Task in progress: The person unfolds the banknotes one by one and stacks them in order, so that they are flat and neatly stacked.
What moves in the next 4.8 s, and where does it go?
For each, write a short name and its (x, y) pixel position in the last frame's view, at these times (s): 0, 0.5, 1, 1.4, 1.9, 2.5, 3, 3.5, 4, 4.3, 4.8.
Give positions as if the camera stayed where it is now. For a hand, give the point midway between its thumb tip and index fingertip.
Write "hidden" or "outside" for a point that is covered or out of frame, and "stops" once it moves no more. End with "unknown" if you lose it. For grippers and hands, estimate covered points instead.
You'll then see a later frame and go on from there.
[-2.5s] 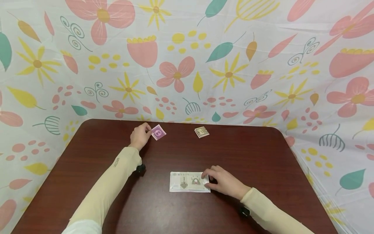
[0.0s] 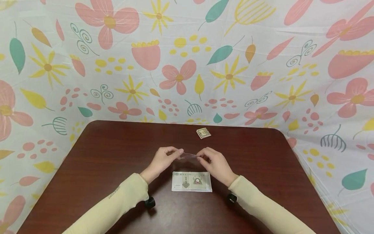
purple banknote: (189, 156) (190, 156) (190, 157) (192, 161) (189, 161) (190, 160) (191, 169) (190, 179) stops
left hand: (189, 153) (190, 157) (189, 157) (190, 160) (187, 161) (181, 161) (183, 170) (183, 178) stops
right hand: (203, 158) (204, 157) (204, 157) (206, 153) (204, 158) (211, 160) (210, 170) (209, 180) (208, 180) (208, 181) (210, 165)

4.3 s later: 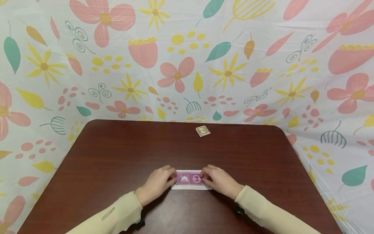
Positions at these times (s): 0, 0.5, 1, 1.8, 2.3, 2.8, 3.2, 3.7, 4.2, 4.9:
tan and brown banknote: (203, 131) (203, 131) (203, 131) (202, 131) (205, 134) (205, 134) (206, 137) (206, 144) (201, 155) (194, 167)
left hand: (183, 179) (183, 179) (183, 179) (183, 179) (182, 179) (182, 179) (183, 179) (183, 180) (184, 177) (193, 171)
right hand: (208, 179) (210, 163) (213, 138) (210, 129) (214, 133) (215, 132) (216, 133) (217, 139) (211, 150) (203, 161)

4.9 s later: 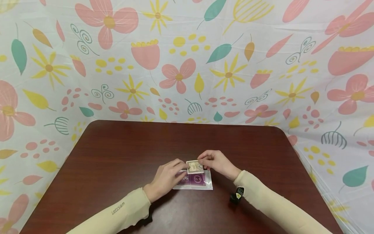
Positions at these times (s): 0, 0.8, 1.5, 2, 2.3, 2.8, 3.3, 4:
tan and brown banknote: (195, 166) (192, 163) (190, 161) (188, 160) (188, 159) (191, 164) (191, 162) (190, 165)
left hand: (194, 171) (191, 163) (191, 158) (189, 159) (189, 160) (190, 163) (186, 161) (183, 162)

